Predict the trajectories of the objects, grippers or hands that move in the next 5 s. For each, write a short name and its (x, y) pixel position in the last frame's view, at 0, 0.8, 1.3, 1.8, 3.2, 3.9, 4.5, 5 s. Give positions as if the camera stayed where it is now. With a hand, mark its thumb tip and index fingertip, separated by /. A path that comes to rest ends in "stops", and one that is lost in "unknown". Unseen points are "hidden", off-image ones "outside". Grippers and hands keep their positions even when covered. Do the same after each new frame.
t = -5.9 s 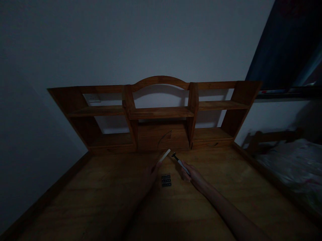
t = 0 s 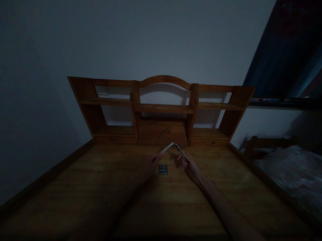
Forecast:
white toothbrush with dark bristles: (163, 151) (163, 151) (163, 152) (164, 152) hidden (160, 149) (162, 151) (152, 145)

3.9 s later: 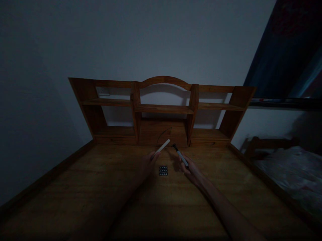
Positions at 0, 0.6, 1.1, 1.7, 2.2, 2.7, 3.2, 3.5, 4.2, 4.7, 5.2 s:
white toothbrush with dark bristles: (160, 149) (162, 151) (152, 146) (158, 149) (162, 151) (161, 152) (162, 152) stops
left hand: (160, 154)/(160, 158) (160, 155)/(161, 158) (152, 150)/(155, 156) (155, 151)/(156, 162) (159, 154)/(159, 162) (160, 154)/(160, 158) (161, 155)/(161, 157) stops
right hand: (183, 154)/(179, 160) (184, 154)/(180, 161) (182, 155)/(180, 160) (186, 152)/(182, 159) (181, 155)/(177, 164) (180, 157)/(178, 160) (180, 157)/(178, 159) (178, 159)/(177, 161) (181, 156)/(178, 166) stops

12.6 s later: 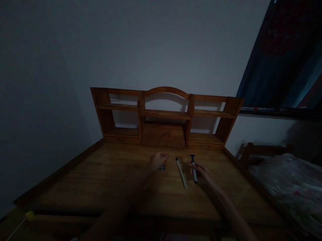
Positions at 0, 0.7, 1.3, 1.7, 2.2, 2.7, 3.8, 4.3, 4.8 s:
black and silver razor handle: (194, 167) (180, 154) (178, 158) (178, 159) (178, 159) (177, 160) (174, 160) stops
razor blade cartridge: (162, 163) (162, 163) (162, 163) (162, 163) (162, 163) (161, 163) (163, 157) stops
left hand: (169, 155)/(167, 159) (160, 156)/(160, 156) (162, 162)/(164, 163) (162, 162)/(165, 163) (162, 162)/(165, 162) (161, 163)/(164, 162) (164, 157)/(165, 158) stops
right hand: (195, 165)/(189, 163) (181, 153)/(179, 150) (179, 156)/(177, 155) (178, 157)/(177, 156) (178, 157)/(176, 156) (178, 158)/(176, 156) (172, 161)/(173, 162) (171, 162)/(172, 167) (171, 161)/(173, 166)

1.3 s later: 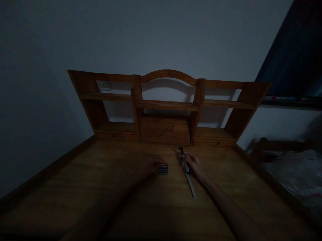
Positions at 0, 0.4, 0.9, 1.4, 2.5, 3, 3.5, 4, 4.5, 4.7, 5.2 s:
black and silver razor handle: (184, 159) (184, 160) (184, 160) (183, 161) (179, 163) stops
razor blade cartridge: (164, 167) (164, 167) (164, 166) (163, 165) (166, 159) (168, 162) (169, 161) stops
left hand: (164, 165)/(167, 165) (164, 164)/(167, 165) (164, 165)/(167, 164) (163, 165)/(166, 164) (166, 159)/(167, 159) (168, 162)/(170, 161) stops
right hand: (185, 157)/(182, 156) (184, 158)/(182, 156) (184, 158)/(181, 157) (183, 159)/(181, 157) (177, 165)/(177, 165) (176, 166)/(177, 171) stops

